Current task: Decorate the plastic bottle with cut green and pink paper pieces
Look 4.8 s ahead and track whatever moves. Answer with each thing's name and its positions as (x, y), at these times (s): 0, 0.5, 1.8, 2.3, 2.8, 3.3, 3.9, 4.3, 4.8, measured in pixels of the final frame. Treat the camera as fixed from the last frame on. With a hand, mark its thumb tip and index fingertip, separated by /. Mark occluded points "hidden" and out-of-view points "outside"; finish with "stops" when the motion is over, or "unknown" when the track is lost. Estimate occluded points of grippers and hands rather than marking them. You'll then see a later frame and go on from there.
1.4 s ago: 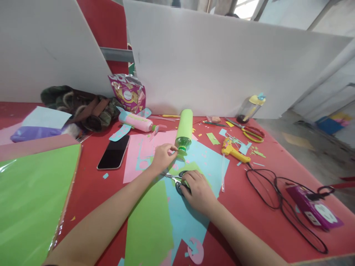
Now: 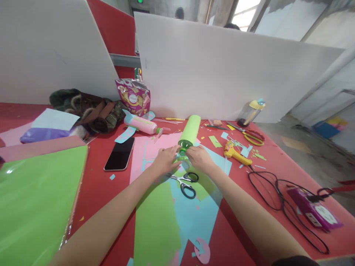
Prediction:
green paper-wrapped plastic bottle: (190, 133) (187, 136) (176, 131) stops
yellow hot glue gun: (234, 153) (234, 153) (230, 147) (214, 144) (207, 163) (202, 166) stops
left hand: (180, 160)/(181, 149) (185, 157)/(186, 150) (172, 147)/(176, 140) (170, 144)/(172, 136) (177, 145)/(176, 137) (178, 146)/(180, 138) (178, 146)/(180, 138) (176, 144)/(178, 136) (175, 143)/(175, 134)
right hand: (187, 154)/(186, 157) (187, 151)/(191, 161) (231, 156)/(231, 146) (209, 161)/(205, 155) (204, 165)/(202, 161) (207, 165)/(204, 165) (205, 167)/(203, 166) (205, 168)/(203, 168) (207, 167)/(206, 168)

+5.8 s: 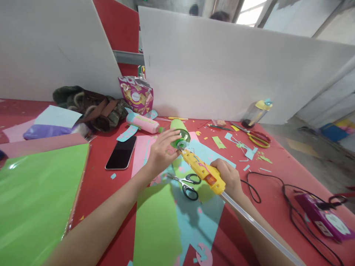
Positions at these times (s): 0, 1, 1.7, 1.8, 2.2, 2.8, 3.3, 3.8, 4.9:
green paper-wrapped plastic bottle: (179, 133) (178, 132) (183, 136) (182, 136) (186, 140) (186, 140) (186, 140) (186, 140) (185, 136)
yellow hot glue gun: (204, 171) (208, 168) (213, 153) (212, 153) (208, 158) (207, 159) (210, 160) stops
small green paper circle: hidden hidden hidden hidden (168, 157) (166, 160) (183, 173) (184, 168) (182, 163)
left hand: (180, 146)/(183, 138) (181, 145)/(180, 136) (177, 161)/(187, 161) (176, 160)/(187, 157) (166, 155)/(168, 153) (165, 161)/(166, 160) (182, 173)/(183, 173) (183, 168)/(178, 167) (176, 155)/(185, 150)
right hand: (210, 169)/(211, 173) (215, 166)/(215, 171) (221, 159)/(219, 153) (221, 160)/(219, 154) (216, 162)/(216, 155) (216, 163)/(212, 158) (191, 172)/(190, 175) (192, 167)/(193, 171) (181, 179)/(178, 173)

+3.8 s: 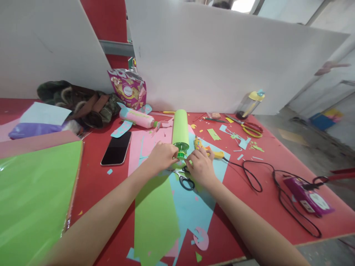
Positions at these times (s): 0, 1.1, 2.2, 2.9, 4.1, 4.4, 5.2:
green paper-wrapped plastic bottle: (181, 131) (180, 128) (180, 129) (180, 129) (190, 130) stops
black-handled scissors: (183, 176) (183, 176) (183, 176) (183, 176) (180, 176) (185, 179) (185, 194)
small green paper circle: (181, 160) (178, 155) (179, 154) (192, 154) stops
green paper scrap with round hole: (176, 158) (176, 158) (176, 158) (176, 158) (179, 159) (177, 159) (164, 160)
left hand: (179, 159)/(174, 159) (172, 147)/(181, 142) (168, 149)/(181, 143) (167, 149)/(179, 142) (174, 156)/(174, 156) (176, 160)/(172, 154) (160, 150)/(160, 149)
right hand: (188, 158)/(189, 162) (177, 170)/(174, 165) (177, 169)/(175, 164) (186, 163)/(186, 165) (186, 174)/(188, 172) (196, 177)/(193, 177) (193, 175)/(193, 165)

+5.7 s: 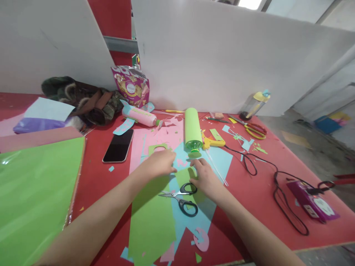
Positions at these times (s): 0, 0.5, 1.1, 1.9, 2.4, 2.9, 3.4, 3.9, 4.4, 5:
black-handled scissors: (181, 197) (181, 197) (177, 191) (177, 180) (182, 175) (178, 178) stops
small green paper rectangle: (186, 177) (187, 175) (167, 149) (162, 148) (161, 132) (165, 142) (170, 146) stops
left hand: (174, 169)/(172, 163) (185, 178)/(182, 172) (159, 143)/(154, 146) (152, 139)/(158, 132) (147, 123)/(151, 123) (152, 130)/(160, 131) (158, 134)/(167, 136) stops
right hand: (194, 179)/(190, 168) (193, 175)/(189, 170) (184, 199)/(182, 192) (192, 178)/(181, 180) (178, 183)/(186, 179) (188, 185)/(181, 185) (185, 187)/(181, 187) (185, 186)/(181, 186) (182, 186)/(182, 185) (180, 187)/(183, 184)

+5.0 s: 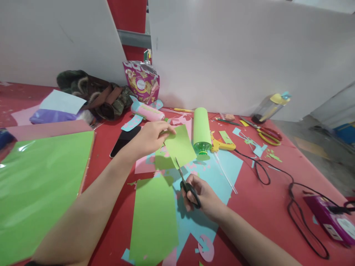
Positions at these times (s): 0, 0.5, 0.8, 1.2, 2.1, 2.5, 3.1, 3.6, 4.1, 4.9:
black-handled scissors: (185, 183) (189, 178) (189, 178) (189, 178) (191, 177) (191, 177) (191, 177) (192, 176) (193, 175) (196, 173)
small green paper rectangle: (180, 146) (188, 141) (188, 141) (189, 141) (194, 149) (194, 149) (194, 150) (196, 151) (196, 150) (197, 142)
left hand: (169, 134)/(176, 134) (176, 133)/(171, 120) (180, 135)/(177, 131) (180, 136)/(176, 133) (186, 145)/(180, 145) (186, 145)/(181, 144) (187, 145)/(182, 144) (188, 146)/(183, 144) (188, 146)/(184, 145) (188, 148)/(183, 149)
right hand: (187, 193)/(190, 188) (184, 187)/(195, 184) (184, 186)/(195, 183) (184, 185)/(194, 183) (193, 186)/(193, 183) (193, 185)/(195, 184) (191, 185)/(195, 183) (194, 185)/(193, 183) (195, 184)/(197, 183) (199, 180)/(200, 183)

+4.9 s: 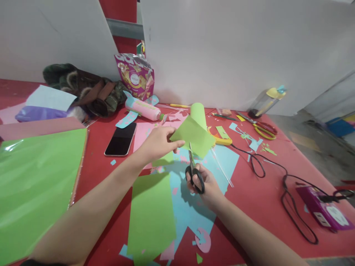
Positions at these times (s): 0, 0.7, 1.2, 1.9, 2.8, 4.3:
small green paper rectangle: (193, 137) (188, 140) (190, 145) (191, 140) (188, 141) (187, 147)
left hand: (184, 143)/(179, 144) (181, 140)/(173, 145) (183, 143)/(175, 145) (187, 145)/(185, 137) (182, 139)/(179, 139) (181, 142)/(178, 141)

